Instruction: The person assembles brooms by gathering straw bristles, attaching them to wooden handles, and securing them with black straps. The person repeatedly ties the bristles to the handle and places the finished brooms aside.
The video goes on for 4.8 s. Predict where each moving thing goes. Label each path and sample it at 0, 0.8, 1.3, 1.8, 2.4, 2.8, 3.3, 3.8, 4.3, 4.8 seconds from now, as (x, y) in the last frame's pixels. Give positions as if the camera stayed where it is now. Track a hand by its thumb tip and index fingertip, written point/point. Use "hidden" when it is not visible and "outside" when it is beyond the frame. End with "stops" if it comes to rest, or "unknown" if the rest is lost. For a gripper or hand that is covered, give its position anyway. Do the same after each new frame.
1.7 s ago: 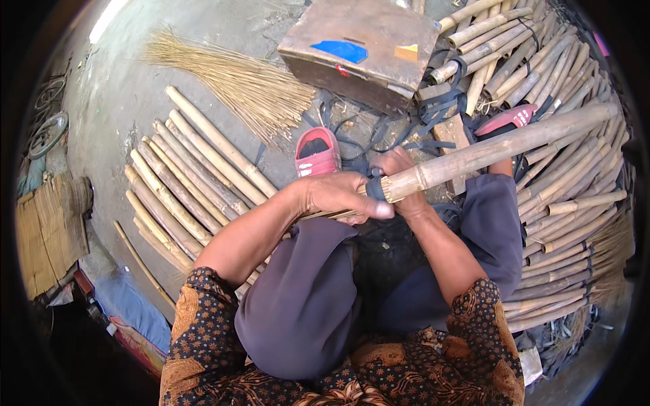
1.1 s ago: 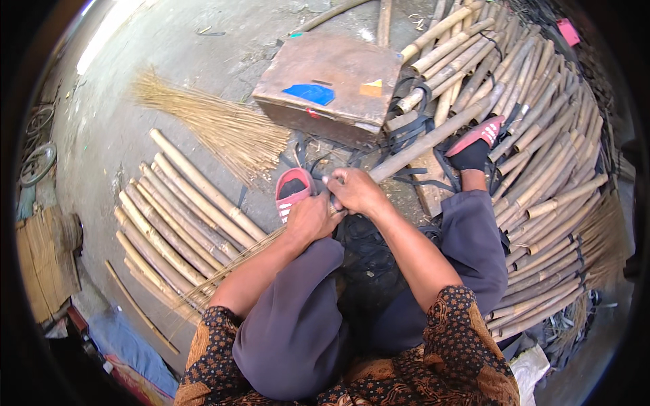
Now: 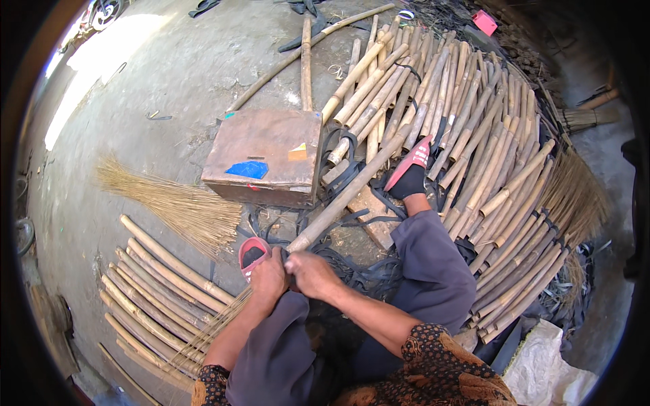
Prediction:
black rubber strap: (284, 258) (291, 274) (292, 261) (290, 262) (302, 266) (296, 263) (301, 260) (299, 259) (298, 263) (259, 244)
left hand: (291, 269)/(276, 256) (304, 286)/(299, 277) (298, 271)/(281, 262) (296, 266)/(282, 267) (297, 257)/(303, 275) (305, 270)/(290, 259) (306, 261)/(291, 260) (303, 264)/(293, 269) (306, 268)/(293, 268) (303, 252)/(290, 256)
right hand: (291, 263)/(292, 267) (297, 269)/(291, 276) (303, 264)/(303, 273) (318, 289)/(317, 303) (305, 264)/(303, 262) (295, 253)/(291, 248) (309, 272)/(313, 271) (303, 274)/(314, 270) (310, 269)/(316, 265) (340, 257)/(343, 249)

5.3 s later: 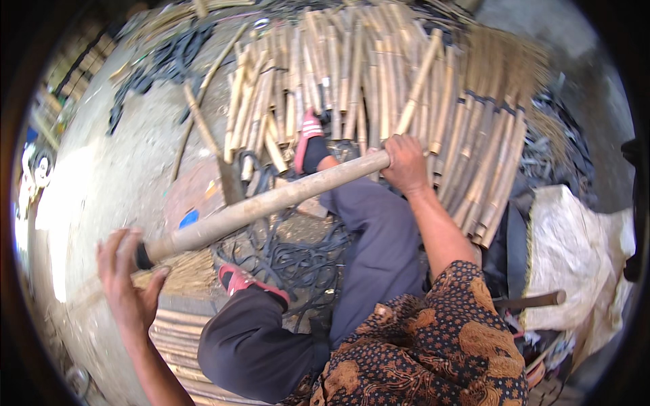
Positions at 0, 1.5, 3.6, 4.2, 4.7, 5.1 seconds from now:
handful of straw bristles: hidden hidden (140, 233) (122, 148) (138, 139) (120, 204)
left hand: (155, 267)/(136, 235) (203, 301)/(212, 308) (192, 272)/(182, 270) (116, 147)/(123, 146) (139, 141)/(152, 151) (123, 184)/(143, 197)
right hand: (377, 158)/(387, 146) (225, 273)/(224, 266) (177, 248)/(181, 243) (136, 178)/(141, 177) (157, 173)/(159, 173) (175, 209)/(175, 204)

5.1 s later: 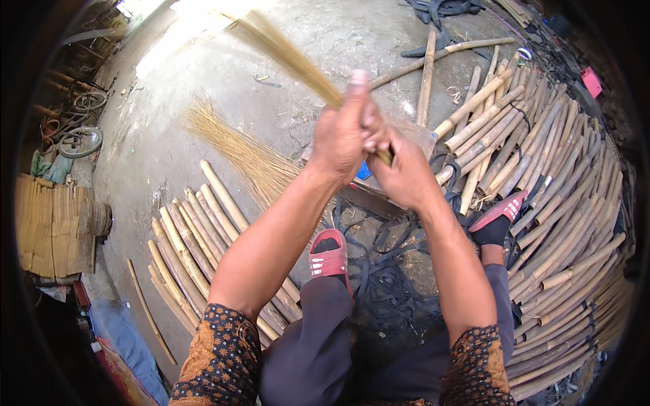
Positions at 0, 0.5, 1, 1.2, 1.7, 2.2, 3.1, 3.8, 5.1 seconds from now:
pale yellow bamboo handle: (242, 223) (242, 223) (242, 223) (242, 223) (258, 223) (311, 223) (341, 259) hidden (452, 210)
handful of straw bristles: (310, 76) (187, 158) (291, 174) (331, 160) (316, 181) (389, 176) (365, 159) (166, 220) (326, 285)
left hand: (353, 66)/(364, 113) (252, 147)/(277, 196) (278, 218)/(303, 218) (286, 259)/(266, 260) (282, 242)/(281, 235) (258, 211)/(288, 204) (227, 229)/(251, 217) (238, 231)/(238, 216) (363, 278)/(348, 262)
right hand: (369, 155)/(369, 146) (351, 207)/(345, 187) (346, 259)/(353, 259) (366, 255)/(371, 262) (335, 269)/(343, 261) (400, 270)/(401, 290) (381, 253)/(382, 250) (264, 241)/(258, 228) (364, 257)/(361, 250)

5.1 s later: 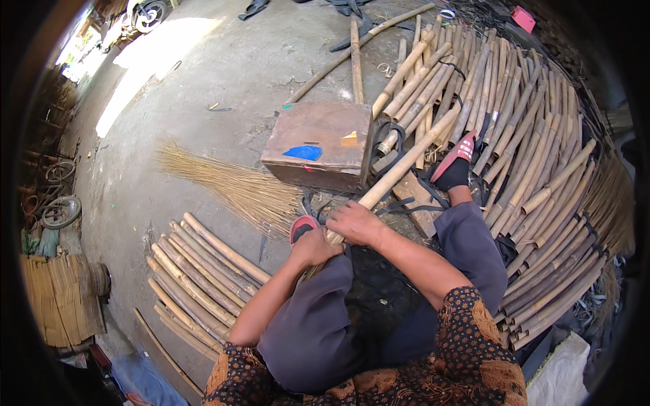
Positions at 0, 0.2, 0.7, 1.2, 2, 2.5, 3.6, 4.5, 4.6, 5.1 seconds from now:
pale yellow bamboo handle: (404, 165) (408, 164) (403, 175) (406, 176) (406, 175) (405, 175) (397, 176) (399, 173) (415, 187) (406, 180)
handful of straw bristles: (313, 266) (313, 267) (327, 256) (335, 253) (331, 254) (332, 252) (284, 268) (291, 285) (308, 278) (280, 281)
black rubber strap: hidden hidden hidden hidden hidden hidden (378, 213) (355, 243) (357, 254) (343, 234)
left hand: (343, 248)/(327, 240) (349, 248)/(338, 249) (355, 255)/(348, 258) (356, 253)/(347, 244) (352, 253)/(342, 244) (352, 252)/(343, 244) (338, 243)/(330, 236) (349, 253)/(344, 249) (353, 270)/(353, 267) (345, 254)/(336, 244)
right hand: (339, 230)/(335, 225) (361, 226)/(372, 196) (355, 220)/(348, 225) (351, 221)/(351, 223) (361, 225)/(364, 220) (382, 222)/(370, 227) (382, 221)/(380, 225) (368, 255)/(368, 260) (356, 237)/(358, 237) (345, 226)/(357, 228)

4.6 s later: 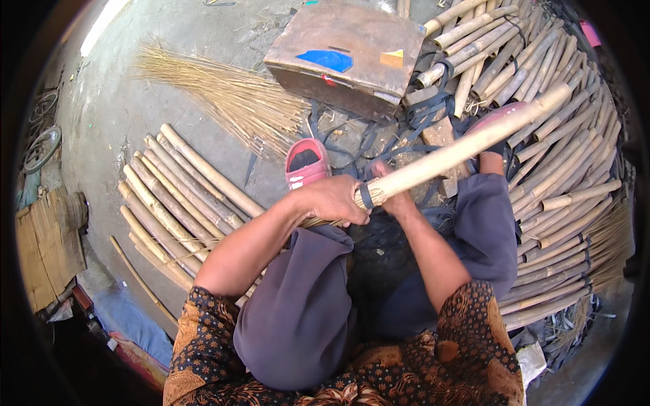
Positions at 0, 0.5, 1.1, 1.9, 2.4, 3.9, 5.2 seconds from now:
pale yellow bamboo handle: (467, 147) (443, 126) (433, 133) (433, 127) (436, 112) (439, 131) (439, 126)
handful of straw bristles: (305, 221) (268, 215) (313, 214) hidden hidden (261, 226) (263, 210)
black rubber strap: (366, 196) (355, 170) (373, 205) (365, 180) (366, 195) (365, 181) (359, 169)
left hand: (363, 221)/(362, 216) (351, 193)/(341, 176) (362, 196)/(353, 179) (365, 191)/(346, 168) (353, 183)/(340, 176) (361, 190)/(343, 173) (356, 186)/(337, 176)
right hand: (369, 175)/(370, 175) (360, 161)/(372, 165) (384, 231)/(377, 235) (382, 189)/(370, 197) (381, 227)/(376, 242) (379, 191)/(370, 203) (374, 160)/(373, 166)

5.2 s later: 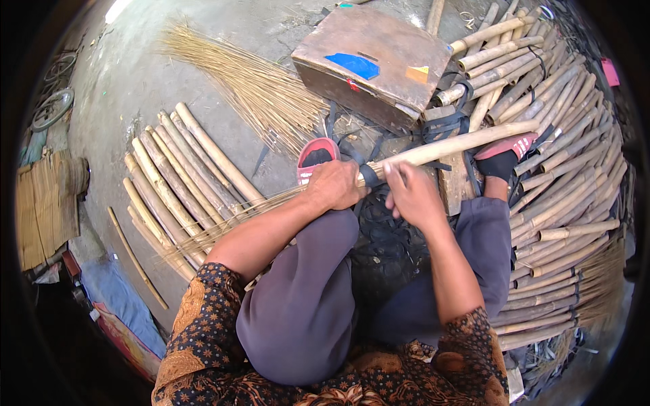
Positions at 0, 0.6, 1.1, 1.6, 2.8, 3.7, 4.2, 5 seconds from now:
handful of straw bristles: (269, 203) (272, 202) (275, 212) (270, 215) (266, 206) (270, 204) (266, 211) (242, 224)
black rubber strap: (370, 176) (367, 182) (368, 179) (368, 178) (380, 208) (369, 181) stops
left hand: (364, 192)/(347, 180) (357, 190)/(350, 180) (365, 197)/(354, 173) (357, 188)/(350, 179) (372, 187)/(353, 179) (376, 194)/(361, 174) (376, 192)/(367, 175) (376, 186)/(361, 178)
right hand: (387, 170)/(384, 175) (374, 200)/(371, 201) (375, 182)/(369, 192) (379, 181)/(368, 190) (394, 252)/(386, 264) (381, 164)/(382, 148) (381, 180)/(384, 182) (366, 198)/(377, 197)

